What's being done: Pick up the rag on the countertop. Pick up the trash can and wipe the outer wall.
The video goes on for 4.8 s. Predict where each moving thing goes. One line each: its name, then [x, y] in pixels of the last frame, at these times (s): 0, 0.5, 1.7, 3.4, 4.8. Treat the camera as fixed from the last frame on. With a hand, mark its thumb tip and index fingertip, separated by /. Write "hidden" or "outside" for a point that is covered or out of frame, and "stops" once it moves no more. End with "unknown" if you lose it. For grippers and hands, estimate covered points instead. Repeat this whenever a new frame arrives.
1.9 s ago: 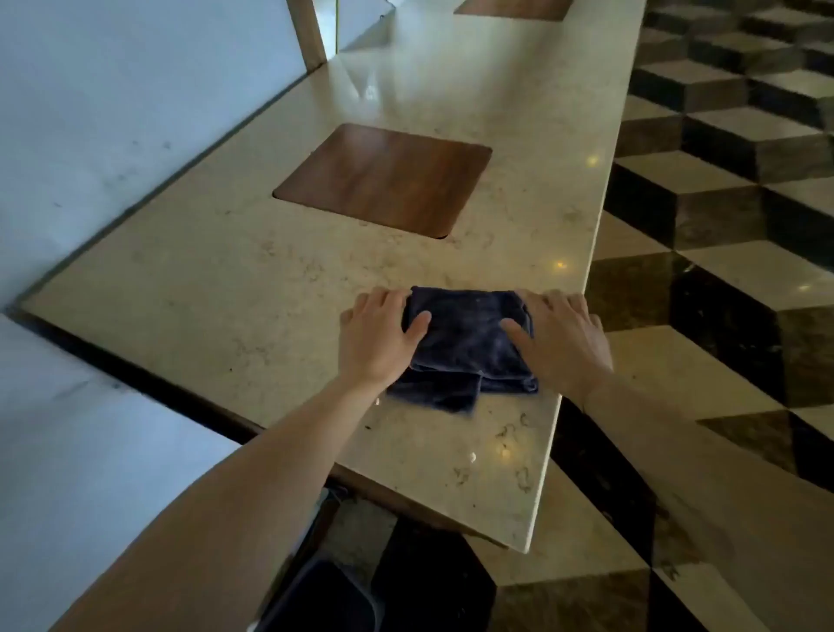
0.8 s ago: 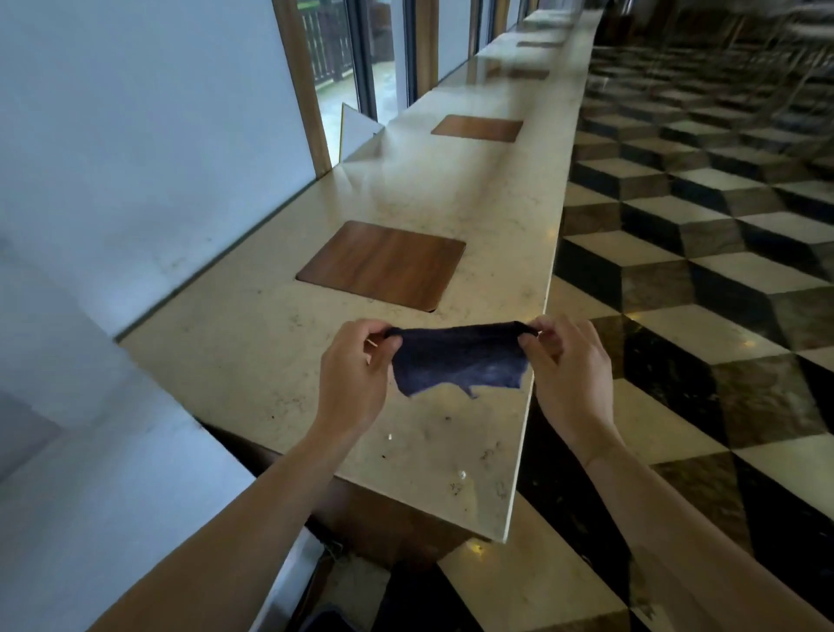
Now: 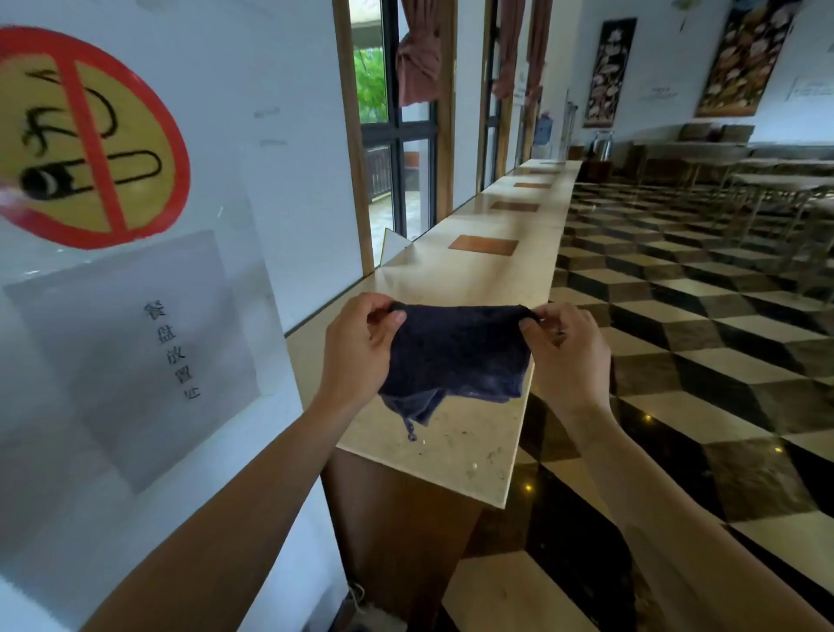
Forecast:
dark blue rag: [456, 354] [461, 523] outside outside outside
left hand: [399, 312]/[396, 308] [365, 456]/[360, 443] outside outside outside
right hand: [534, 321]/[533, 316] [573, 458]/[570, 443] outside unknown

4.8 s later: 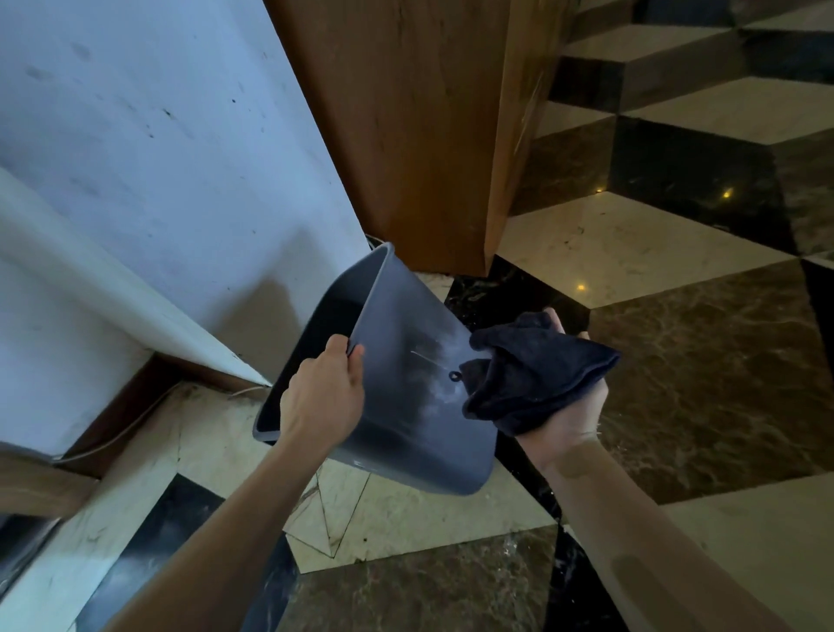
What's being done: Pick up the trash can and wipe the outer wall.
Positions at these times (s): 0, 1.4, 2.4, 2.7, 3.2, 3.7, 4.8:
dark blue rag: [534, 371] [453, 360] [418, 360] [483, 377] [500, 416] [517, 426] [540, 429]
gray plastic trash can: [388, 378] [401, 388] [411, 391] [407, 392] [411, 396] [403, 430] [435, 362]
left hand: [360, 343]/[349, 365] [367, 361]/[362, 384] [378, 376]/[371, 395] [383, 376]/[377, 396] [363, 402]/[355, 421] [327, 492]/[334, 466] [409, 322]/[386, 360]
right hand: [575, 335]/[532, 315] [464, 360]/[465, 333] [422, 382]/[425, 344] [490, 376]/[498, 353] [512, 398]/[535, 383] [535, 398]/[540, 387] [569, 403]/[571, 391]

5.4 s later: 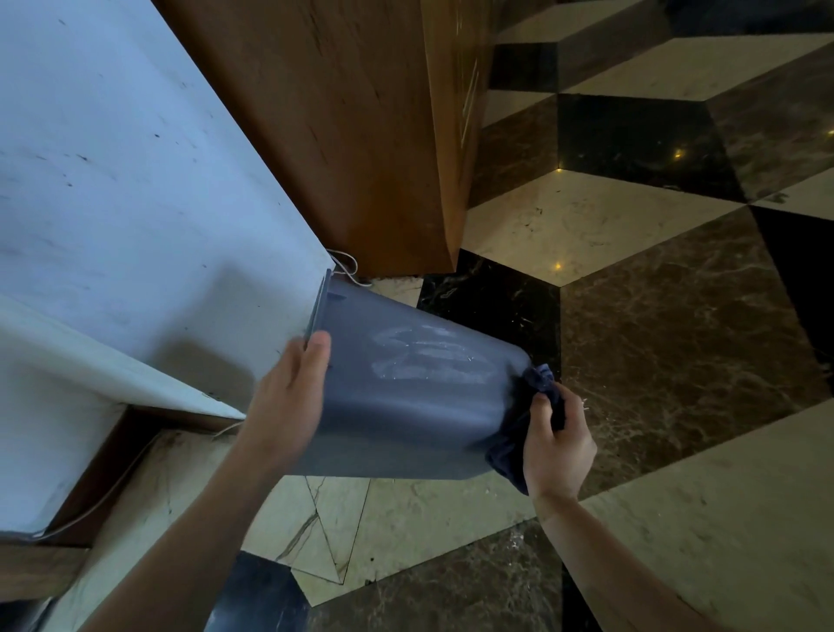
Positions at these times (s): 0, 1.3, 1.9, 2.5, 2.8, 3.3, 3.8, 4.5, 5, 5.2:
dark blue rag: [520, 424] [414, 320] [519, 386] [400, 325] [455, 347] [508, 381] [409, 352] [494, 395] [496, 431] [499, 433]
gray plastic trash can: [404, 384] [423, 366] [426, 361] [415, 356] [402, 356] [400, 362] [384, 366] [378, 382] [367, 408] [367, 411]
left hand: [330, 334]/[341, 341] [385, 326]/[371, 275] [420, 320]/[409, 269] [372, 292]/[363, 256] [350, 299]/[343, 263] [321, 317]/[322, 282] [308, 327]/[320, 297] [282, 345]/[287, 323] [289, 289]/[281, 316] [289, 289]/[288, 319]
right hand: [549, 399]/[547, 386] [400, 334]/[394, 289] [531, 351]/[520, 335] [401, 304]/[397, 275] [466, 313]/[461, 295] [515, 341]/[509, 353] [405, 343]/[397, 316] [510, 355]/[501, 348] [518, 399]/[509, 405] [523, 397]/[510, 405]

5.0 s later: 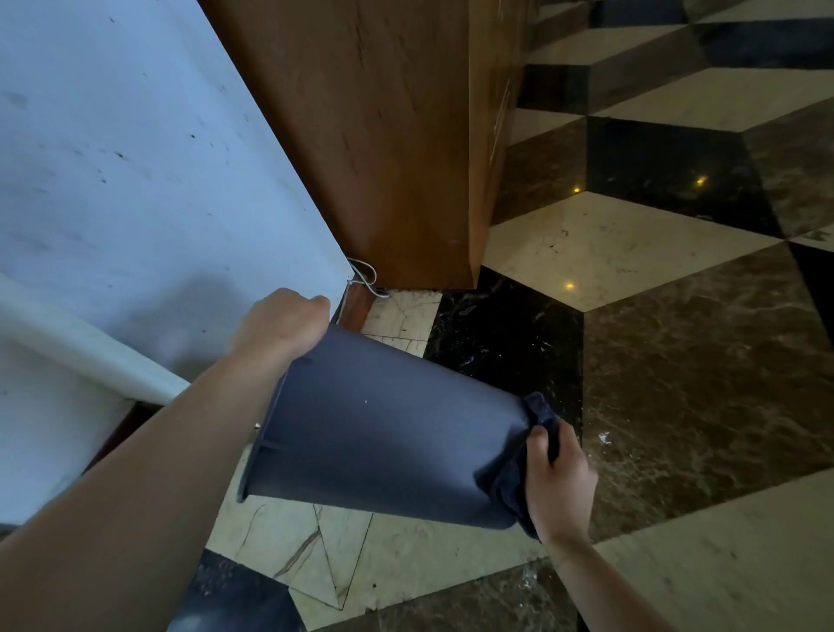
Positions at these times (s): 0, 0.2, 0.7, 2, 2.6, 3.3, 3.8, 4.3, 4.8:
dark blue rag: [517, 463] [521, 466] [522, 466] [451, 359] [479, 386] [398, 393] [456, 377] [517, 420] [527, 430]
gray plastic trash can: [384, 430] [384, 433] [401, 399] [422, 394] [422, 411] [433, 416] [414, 429] [410, 447] [418, 435]
left hand: [313, 301]/[302, 328] [313, 301]/[310, 332] [357, 312]/[329, 354] [413, 388]/[404, 415] [360, 414]/[364, 445] [346, 396]/[353, 438] [326, 427]/[329, 463] [363, 382]/[362, 358] [407, 280]/[393, 291]
right hand: [542, 431]/[532, 436] [548, 429]/[533, 436] [551, 428]/[533, 443] [439, 370]/[433, 329] [483, 370]/[489, 356] [395, 419]/[384, 379] [469, 374]/[470, 355] [519, 407]/[528, 397] [534, 414]/[538, 402]

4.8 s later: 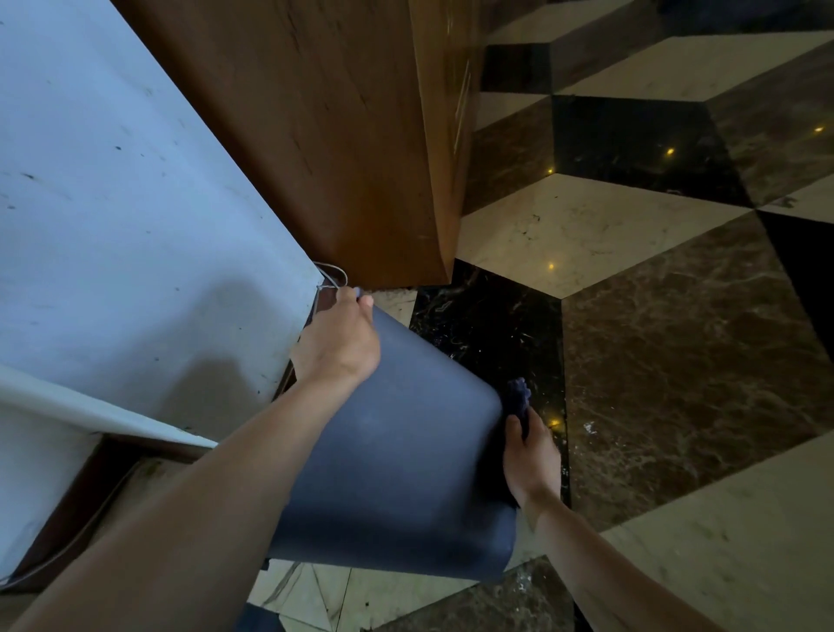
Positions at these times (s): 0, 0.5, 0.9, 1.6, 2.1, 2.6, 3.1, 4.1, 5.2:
dark blue rag: [509, 430] [525, 413] [508, 432] [373, 360] [450, 383] [434, 381] [429, 384] [490, 493] [482, 537]
gray plastic trash can: [394, 450] [380, 407] [355, 434] [361, 442] [372, 432] [373, 440] [363, 442] [354, 457] [367, 423]
left hand: [365, 288]/[353, 300] [306, 379]/[300, 402] [273, 336]/[285, 383] [322, 369]/[331, 374] [285, 380]/[301, 383] [338, 389]/[348, 397] [275, 403]/[288, 408] [296, 292]/[270, 326] [313, 350]/[276, 381]
right hand: [515, 413]/[519, 399] [547, 395]/[529, 399] [527, 412]/[508, 429] [379, 373]/[372, 334] [461, 379]/[457, 360] [433, 390]/[419, 369] [435, 382]/[436, 362] [498, 450]/[489, 460] [475, 480]/[475, 489]

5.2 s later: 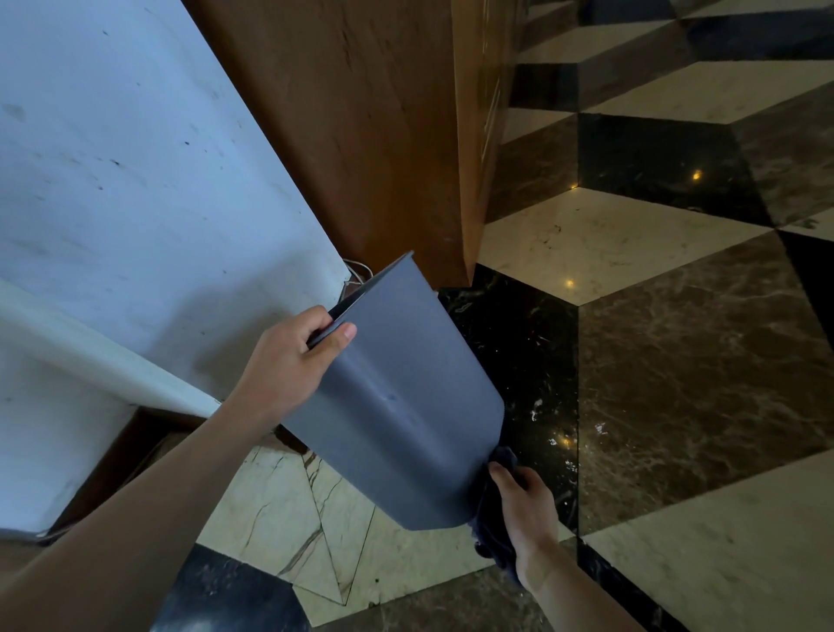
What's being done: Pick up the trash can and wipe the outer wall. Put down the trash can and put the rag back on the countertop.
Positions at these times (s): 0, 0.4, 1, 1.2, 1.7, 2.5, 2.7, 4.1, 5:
dark blue rag: [493, 515] [471, 427] [463, 358] [513, 423] [509, 415] [491, 336] [485, 326] outside hidden
gray plastic trash can: [394, 397] [391, 396] [392, 403] [395, 405] [386, 415] [373, 396] [358, 358] [59, 9] [59, 9]
left hand: [353, 324]/[320, 348] [387, 338]/[351, 365] [381, 384]/[343, 424] [366, 370]/[332, 413] [348, 405]/[329, 419] [285, 437]/[293, 437] [290, 416]/[292, 416] outside unknown
right hand: [489, 462]/[489, 471] [474, 399]/[462, 408] [467, 367]/[467, 350] [510, 426]/[500, 435] [501, 357]/[508, 375] [448, 284]/[444, 292] [449, 274]/[444, 278] outside unknown

